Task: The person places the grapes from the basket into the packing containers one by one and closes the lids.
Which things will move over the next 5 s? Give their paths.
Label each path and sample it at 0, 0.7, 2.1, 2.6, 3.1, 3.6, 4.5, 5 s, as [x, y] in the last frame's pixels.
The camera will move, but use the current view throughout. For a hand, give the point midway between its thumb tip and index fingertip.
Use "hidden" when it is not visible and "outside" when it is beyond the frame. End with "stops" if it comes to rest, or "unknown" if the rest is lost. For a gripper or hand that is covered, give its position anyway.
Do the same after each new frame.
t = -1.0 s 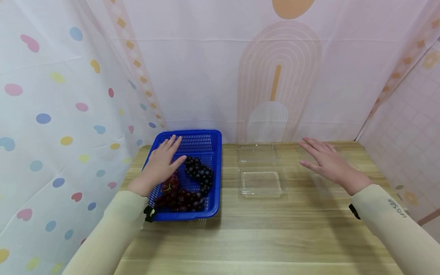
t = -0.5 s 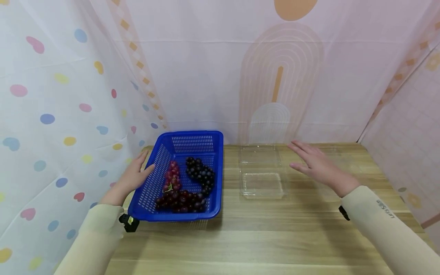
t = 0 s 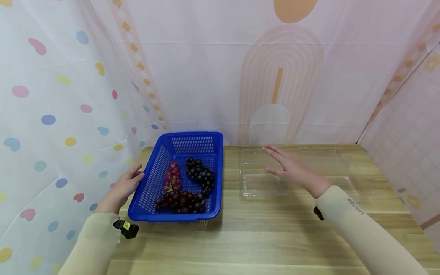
large dark red grape bunch: [181, 202] [181, 202] [181, 202] [177, 202] [177, 202] [178, 201] [177, 197] [179, 191]
right hand: [253, 158] [212, 166] [167, 192] [166, 199] [168, 199] [168, 200] [166, 192] [168, 185]

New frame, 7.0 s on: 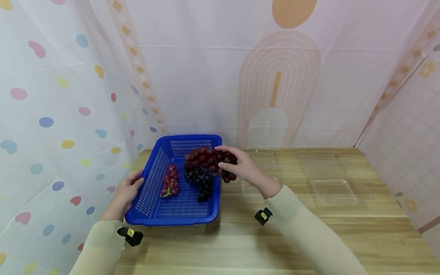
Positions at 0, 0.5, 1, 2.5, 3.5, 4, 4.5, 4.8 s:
large dark red grape bunch: [212, 161] [232, 160] [247, 160] [264, 170] [260, 179] [260, 181] stops
right hand: [207, 156] [226, 155] [240, 155] [257, 166] [251, 178] [252, 181] [251, 184] [252, 185]

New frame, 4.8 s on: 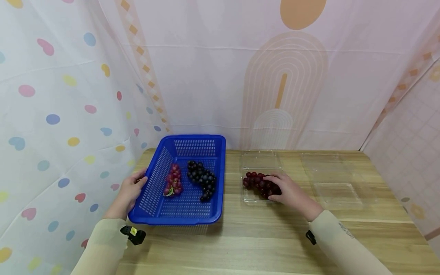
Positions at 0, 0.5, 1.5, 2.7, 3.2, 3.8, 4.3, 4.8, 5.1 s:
clear plastic clamshell container: [264, 185] [264, 185] [264, 185] [264, 185] [264, 185] [264, 184] [265, 179] stops
left hand: [138, 170] [137, 170] [144, 164] [240, 174] [233, 178] [230, 182] stops
right hand: [255, 186] [260, 186] [264, 178] [274, 162] [274, 160] [273, 159] [274, 153] [276, 147] [277, 141]

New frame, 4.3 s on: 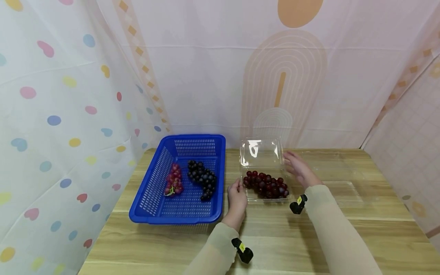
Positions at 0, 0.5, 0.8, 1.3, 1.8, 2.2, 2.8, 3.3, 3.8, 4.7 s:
right hand: [274, 152] [276, 146] [277, 140] [279, 146] [280, 156] [281, 165] [281, 180] [281, 187] [278, 197] [277, 198]

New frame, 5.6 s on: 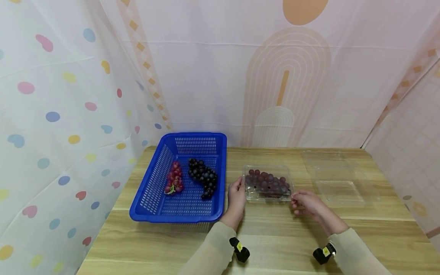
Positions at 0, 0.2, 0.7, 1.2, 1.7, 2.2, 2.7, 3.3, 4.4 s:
left hand: [232, 179] [233, 178] [232, 178] [232, 179] [232, 179] [234, 179] [238, 185] [241, 197] [240, 195]
right hand: [279, 197] [279, 197] [279, 196] [283, 184] [280, 176] stops

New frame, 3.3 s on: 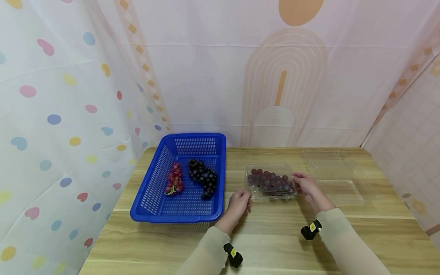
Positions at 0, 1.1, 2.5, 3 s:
left hand: [241, 196] [240, 194] [249, 182] [200, 162]

